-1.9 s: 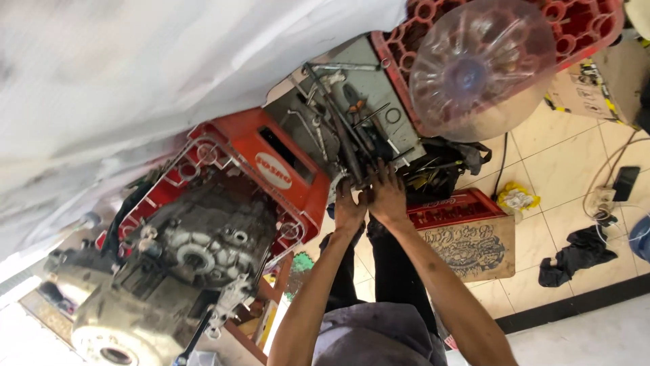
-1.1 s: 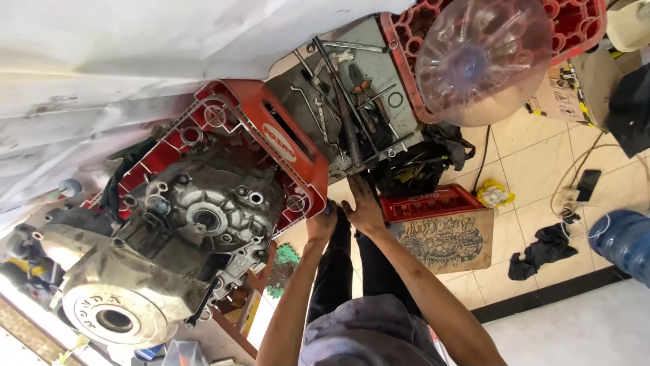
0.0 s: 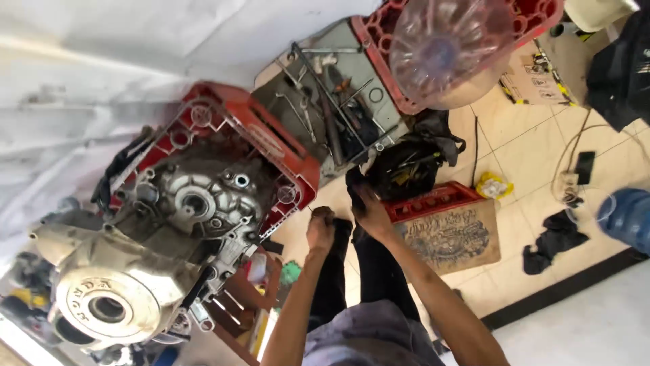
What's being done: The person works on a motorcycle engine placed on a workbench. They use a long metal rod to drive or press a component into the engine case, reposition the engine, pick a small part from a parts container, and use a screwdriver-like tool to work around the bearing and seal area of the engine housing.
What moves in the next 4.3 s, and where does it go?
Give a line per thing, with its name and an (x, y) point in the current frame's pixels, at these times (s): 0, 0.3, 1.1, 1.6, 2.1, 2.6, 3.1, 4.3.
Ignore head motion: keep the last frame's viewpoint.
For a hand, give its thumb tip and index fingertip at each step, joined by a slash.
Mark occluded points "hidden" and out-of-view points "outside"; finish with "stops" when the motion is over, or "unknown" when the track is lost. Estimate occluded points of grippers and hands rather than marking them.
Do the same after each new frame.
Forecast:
round silver metal cover: hidden (391, 225) (424, 257) hidden hidden hidden hidden hidden
left hand: (331, 216)/(331, 210) (348, 212)/(349, 210) (362, 228)/(359, 225) (397, 210)/(392, 202) (395, 197)/(391, 186) (385, 197)/(383, 188) (376, 182)/(376, 172) (352, 158)/(351, 154)
right hand: (352, 207)/(354, 185) (382, 225)/(388, 211) (421, 255)/(423, 249) (413, 211)/(421, 214) (414, 195)/(415, 188) (405, 189)/(406, 186) (381, 186)/(383, 175) (357, 94)/(357, 87)

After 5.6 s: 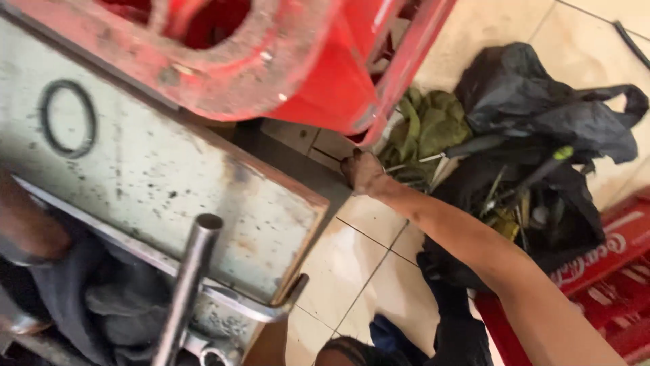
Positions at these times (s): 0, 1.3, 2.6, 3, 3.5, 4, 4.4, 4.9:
silver combination wrench: hidden (339, 325) outside outside outside outside stops
left hand: (379, 214)/(375, 206) (308, 356)/(307, 359) outside outside outside unknown
right hand: (352, 173)/(352, 171) outside/(356, 357) outside outside outside unknown

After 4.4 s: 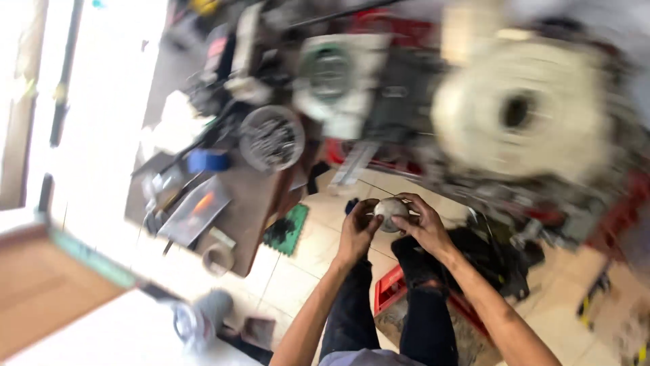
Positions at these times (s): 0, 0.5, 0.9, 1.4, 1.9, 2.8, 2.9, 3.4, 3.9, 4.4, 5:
round silver metal cover: (391, 213) (275, 155) (275, 134) stops
left hand: (381, 218)/(379, 205) (256, 160)/(251, 147) (256, 142)/(251, 129) (258, 157)/(256, 150) (299, 192)/(303, 185) (410, 233)/(414, 228) (420, 238)/(423, 233) (430, 261)/(432, 252) (311, 239)/(308, 237) (169, 253)/(167, 249) (178, 203)/(171, 192)
right hand: (394, 220)/(397, 198) (272, 167)/(282, 140) (271, 150)/(281, 122) (291, 180)/(291, 169) (394, 224)/(397, 218) (442, 260)/(443, 254) (447, 262)/(448, 257) (458, 273)/(457, 266) (343, 231)/(343, 224) (207, 237)/(204, 228) (210, 217)/(213, 211)

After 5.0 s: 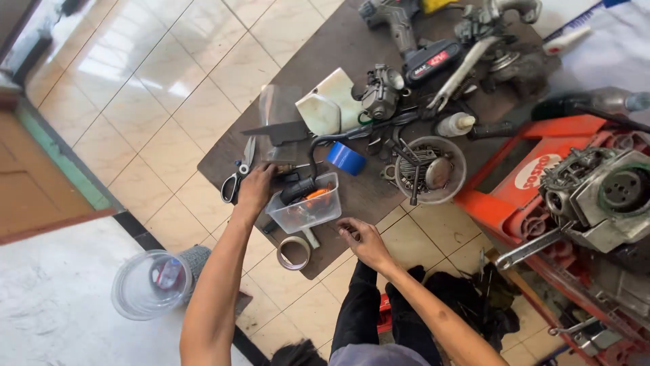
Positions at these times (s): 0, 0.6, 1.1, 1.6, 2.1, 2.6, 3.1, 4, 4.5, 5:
screwdriver with amber handle: (286, 168) (287, 162) (282, 166) (424, 177) outside outside outside outside outside outside
left hand: (282, 183)/(280, 168) (277, 178)/(277, 163) (271, 191)/(275, 163) (402, 198)/(416, 168) (648, 268)/outside outside (644, 234)/(648, 212) outside outside outside
right hand: (344, 228)/(343, 220) (295, 184)/(295, 177) (282, 172)/(281, 168) (416, 179)/(414, 171) (633, 253)/(619, 231) (634, 284)/(622, 256) outside outside outside outside

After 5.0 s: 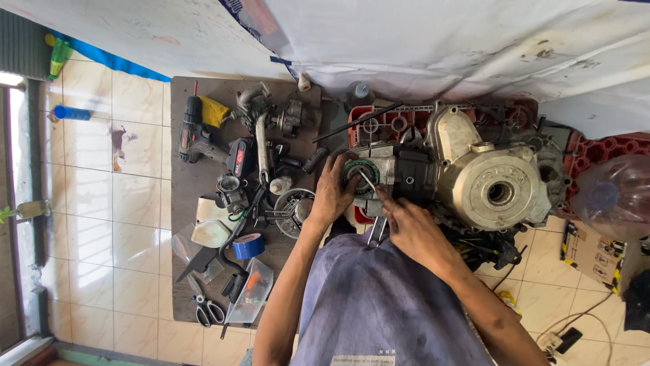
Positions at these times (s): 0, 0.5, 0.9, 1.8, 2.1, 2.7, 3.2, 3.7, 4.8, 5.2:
left hand: (358, 177)/(354, 154) (361, 176)/(354, 155) (362, 177)/(355, 156) (350, 183)/(354, 168) (356, 188)/(359, 172) (358, 193)/(353, 177) (359, 192)/(356, 174) (352, 187)/(352, 164) (354, 185)/(346, 159) (355, 184)/(347, 159)
right hand: (388, 214)/(380, 185) (393, 221)/(386, 198) (394, 226)/(385, 186) (390, 212)/(383, 185) (389, 210)/(383, 186) (387, 210)/(381, 187) (392, 211)/(382, 184) (395, 205)/(385, 188) (390, 221)/(385, 189) (398, 212)/(393, 197)

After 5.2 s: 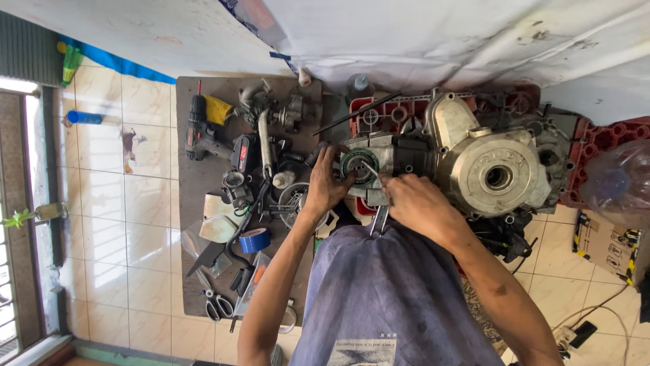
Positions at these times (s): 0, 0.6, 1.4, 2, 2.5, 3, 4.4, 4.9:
left hand: (352, 173)/(344, 149) (351, 174)/(344, 150) (352, 174)/(345, 149) (349, 174)/(340, 153) (346, 167)/(342, 152) (360, 178)/(353, 165) (335, 183)/(354, 178) (349, 183)/(367, 179)
right hand: (395, 201)/(390, 186) (398, 202)/(388, 186) (400, 192)/(394, 186) (402, 207)/(387, 183) (394, 213)/(390, 194) (390, 199)/(382, 176) (395, 191)/(384, 172) (394, 191)/(389, 179)

